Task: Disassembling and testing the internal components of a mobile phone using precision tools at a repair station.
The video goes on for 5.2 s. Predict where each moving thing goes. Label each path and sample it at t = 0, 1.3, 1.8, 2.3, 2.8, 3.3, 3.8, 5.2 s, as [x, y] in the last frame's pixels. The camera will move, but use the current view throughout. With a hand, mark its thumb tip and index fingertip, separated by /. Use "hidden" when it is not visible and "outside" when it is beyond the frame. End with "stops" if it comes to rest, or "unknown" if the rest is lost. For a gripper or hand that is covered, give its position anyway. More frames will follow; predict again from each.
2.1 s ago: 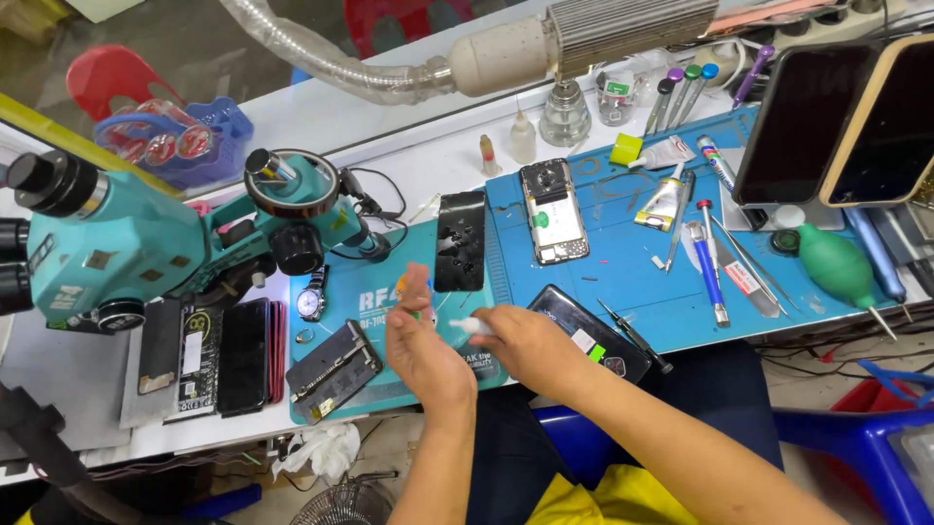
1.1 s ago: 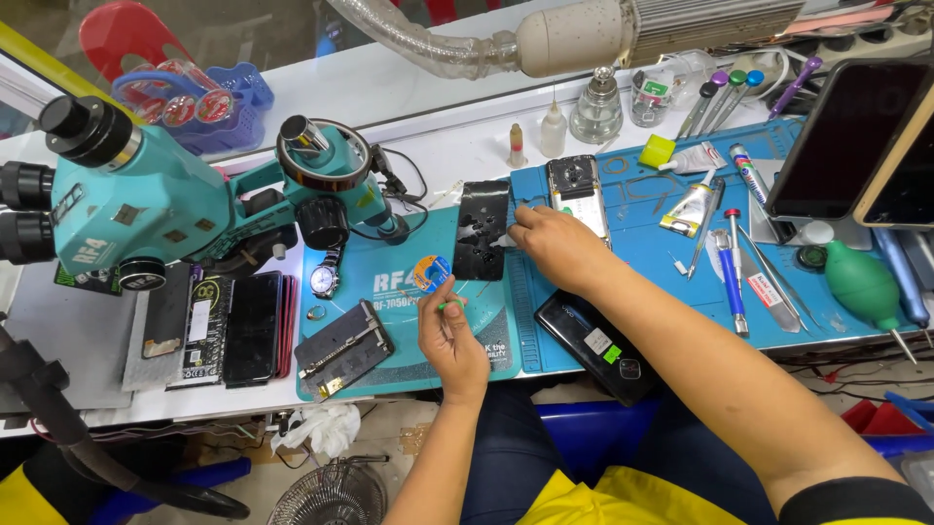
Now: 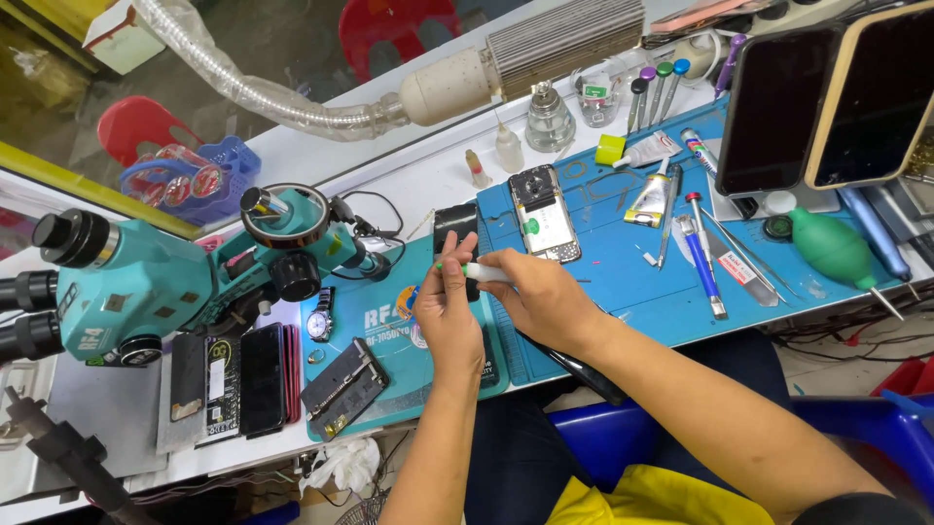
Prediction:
small white glue bottle: [489, 273] [411, 183] stops
green pointed bottle cap: [445, 267] [402, 168] stops
black phone back cover with green sticker: [587, 375] [587, 375] [587, 375] [571, 322] [523, 295] [513, 300] [485, 285] [470, 322]
black precision screwdriver: hidden [614, 318] [635, 283] [640, 297] [583, 293] [568, 299] hidden [543, 324]
left hand: [453, 258]/[478, 258] [434, 180]/[381, 177] [585, 386]/[588, 391] [578, 371]/[572, 362] [570, 340]/[504, 265] [529, 316]/[500, 282] [404, 374]/[369, 267] [441, 312]/[464, 294]
right hand: [484, 282]/[482, 266] [616, 323]/[615, 299] [634, 284]/[621, 261] [604, 305]/[597, 307] [542, 312]/[547, 315] [526, 316]/[526, 314] [534, 295]/[516, 304] [505, 320]/[505, 327]

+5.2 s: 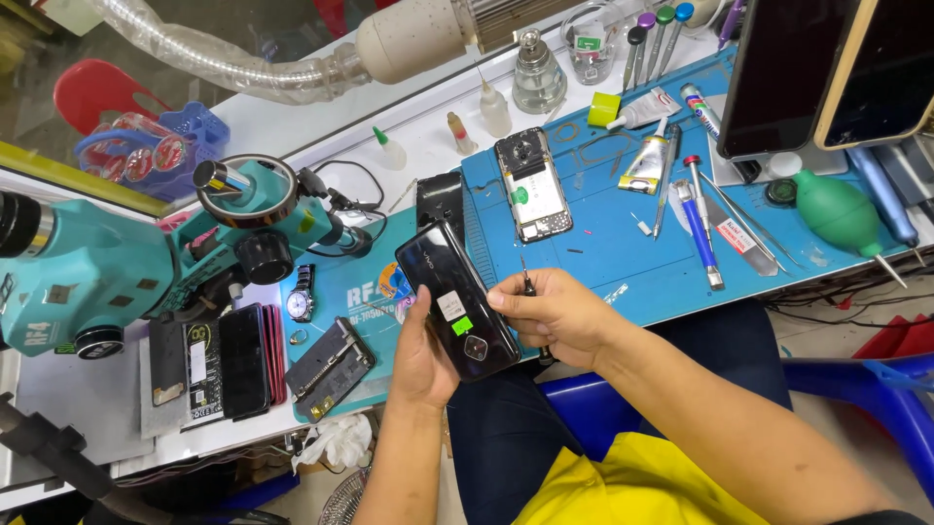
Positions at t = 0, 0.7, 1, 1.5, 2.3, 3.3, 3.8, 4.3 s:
black phone back cover with green sticker: [455, 302] [431, 302] [386, 307] [375, 312] [443, 294] stops
black precision screwdriver: [533, 303] [527, 294] [512, 233] [475, 239] [498, 244] [493, 259] [485, 258] [485, 258]
left hand: [425, 292]/[449, 271] [403, 296]/[429, 276] [357, 303]/[379, 276] [349, 304]/[379, 286] [417, 282]/[450, 277] stops
right hand: [492, 300]/[493, 307] [504, 286]/[493, 266] [515, 243]/[506, 208] [489, 236]/[479, 240] [464, 279]/[485, 262] [521, 249]/[505, 246] [516, 256]/[495, 248] [516, 257]/[494, 249]

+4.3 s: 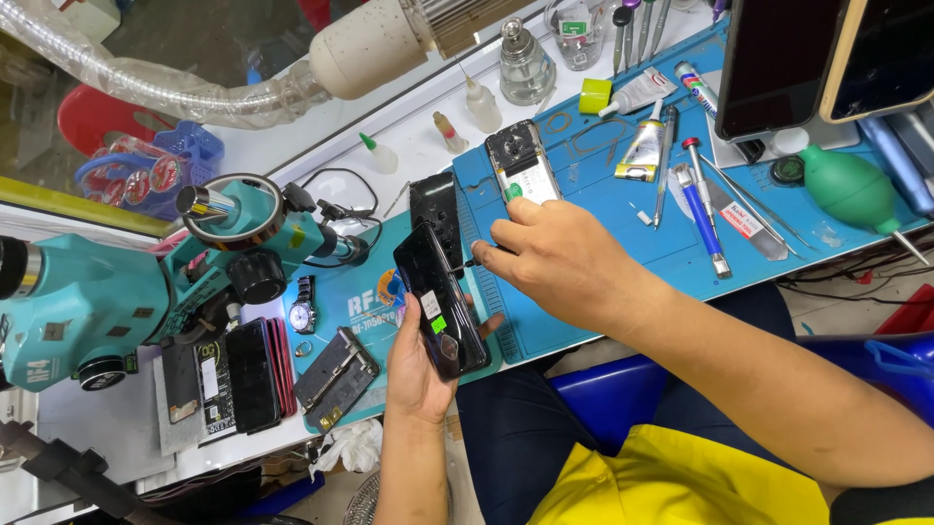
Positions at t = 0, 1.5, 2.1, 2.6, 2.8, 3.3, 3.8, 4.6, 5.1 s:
black phone back cover with green sticker: [441, 300] [415, 305] [418, 304] [420, 306] [423, 307] [421, 306] [401, 312] stops
black precision screwdriver: [477, 262] [478, 243] [473, 245] [473, 241] [474, 235] [472, 236] [474, 237] [470, 285] [469, 285]
left hand: [409, 292]/[447, 289] [391, 302]/[418, 282] [392, 300]/[421, 280] [391, 299]/[422, 277] [393, 302]/[425, 278] [391, 301]/[421, 278] [372, 309]/[401, 285] [368, 302]/[416, 290] [368, 303]/[417, 287]
right hand: [510, 259]/[486, 252] [488, 249]/[458, 246] [486, 248]/[447, 247] [488, 242]/[450, 245] [487, 237]/[447, 237] [487, 240]/[443, 236] [491, 235]/[474, 234] [463, 289]/[450, 288] [467, 290]/[451, 289]

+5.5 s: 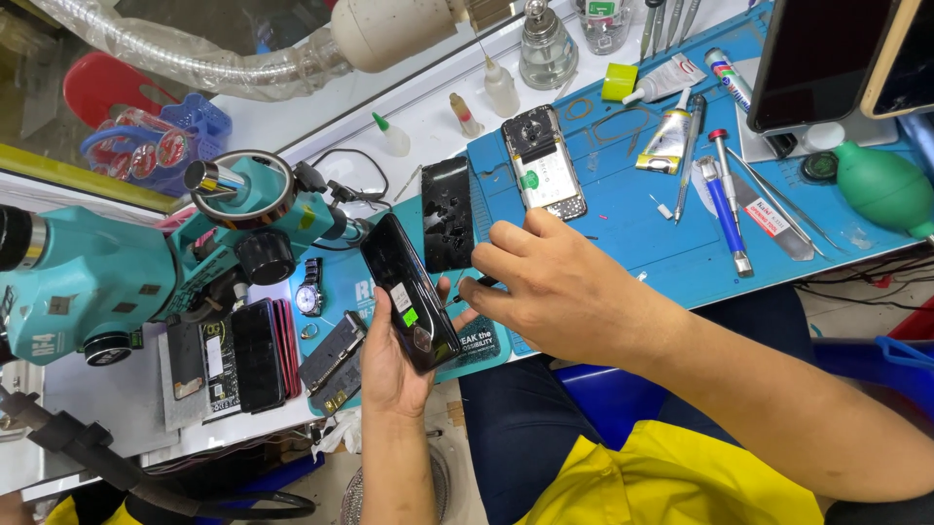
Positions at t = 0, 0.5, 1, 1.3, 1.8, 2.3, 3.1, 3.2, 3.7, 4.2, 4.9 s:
black phone back cover with green sticker: [410, 292] [403, 291] [391, 294] [390, 291] [402, 289] [402, 288] [404, 290] [404, 290] [393, 301] [391, 298] [402, 296]
black precision screwdriver: [485, 283] [492, 264] [490, 223] [485, 225] [494, 276] [486, 278] [485, 278] [483, 284] [488, 225] [487, 217] [463, 269]
left hand: [376, 288]/[425, 274] [371, 288]/[415, 272] [360, 291]/[388, 265] [358, 289]/[387, 262] [368, 287]/[412, 267] [369, 286]/[410, 269] [372, 287]/[416, 270] [370, 288]/[417, 275] [359, 296]/[394, 272] [357, 294]/[393, 271] [369, 290]/[417, 274]
right hand: [484, 287]/[466, 282] [491, 273]/[467, 267] [507, 225]/[484, 222] [506, 226]/[490, 224] [480, 286]/[469, 284] [472, 287]/[460, 283] [476, 285]/[457, 281] [474, 296]/[459, 293] [511, 223]/[497, 221] [494, 217]/[475, 218] [468, 262]/[444, 266]

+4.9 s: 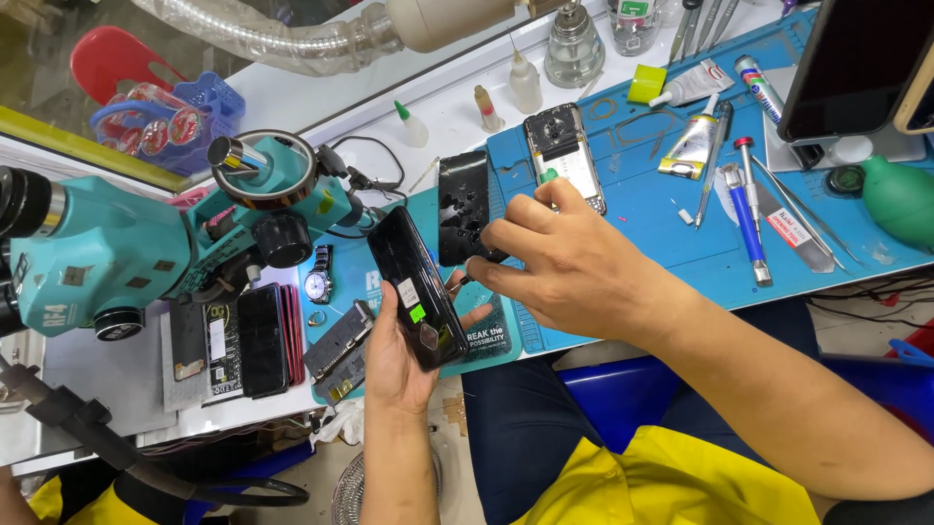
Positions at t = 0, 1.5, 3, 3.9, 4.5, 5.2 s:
black phone back cover with green sticker: [417, 287] [417, 292] [423, 289] [424, 288] [431, 287] [462, 315]
black precision screwdriver: [489, 262] [507, 213] [494, 247] [495, 260] [554, 240] [588, 299]
left hand: [385, 280]/[433, 267] [383, 284]/[422, 264] [394, 280]/[435, 273] [394, 280]/[430, 264] [399, 292]/[432, 263] [456, 320]/[435, 298]
right hand: [494, 256]/[470, 259] [523, 217]/[501, 215] [517, 256]/[469, 255] [520, 263]/[476, 264] [515, 281]/[539, 275] [523, 334]/[567, 330]

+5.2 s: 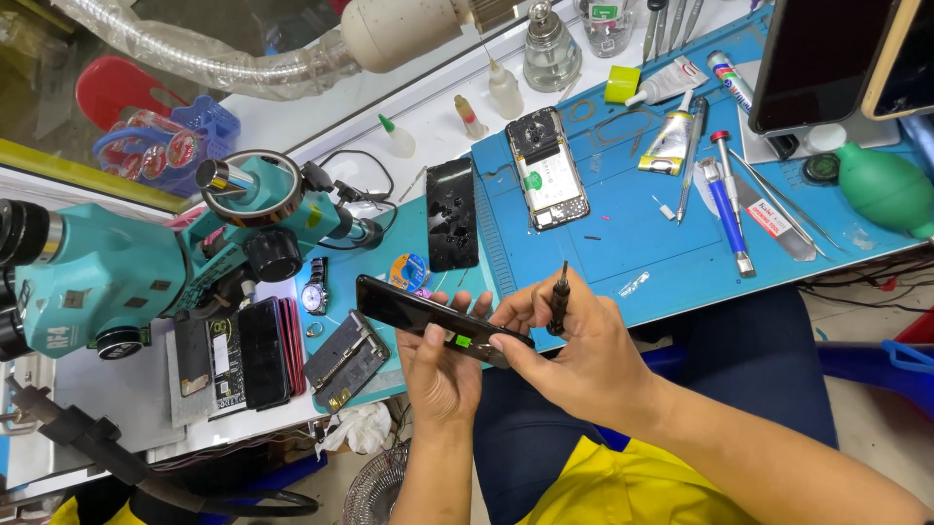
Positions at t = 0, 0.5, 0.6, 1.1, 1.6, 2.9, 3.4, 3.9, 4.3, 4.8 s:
black phone back cover with green sticker: [442, 319] [444, 335] [443, 335] [449, 333] [457, 325] [468, 320] [473, 319] [469, 314] [451, 310] [454, 311]
black precision screwdriver: [559, 299] [565, 328] [567, 331] [573, 338] [581, 304] [573, 299] [576, 295] stops
left hand: [440, 325]/[420, 305] [449, 341]/[409, 294] [449, 340]/[407, 287] [452, 335]/[406, 284] [463, 322]/[419, 279] [463, 313]/[411, 256] [439, 302]/[401, 244] [472, 333]/[427, 242] [467, 312]/[421, 250] [485, 318]/[431, 249]
right hand: [500, 335]/[538, 329] [496, 366]/[548, 352] [497, 367]/[548, 354] [499, 368]/[562, 352] [510, 348]/[563, 329] [509, 335]/[557, 328] [513, 332]/[558, 323] [503, 330]/[559, 322] [502, 329]/[558, 324] [511, 320]/[564, 320]

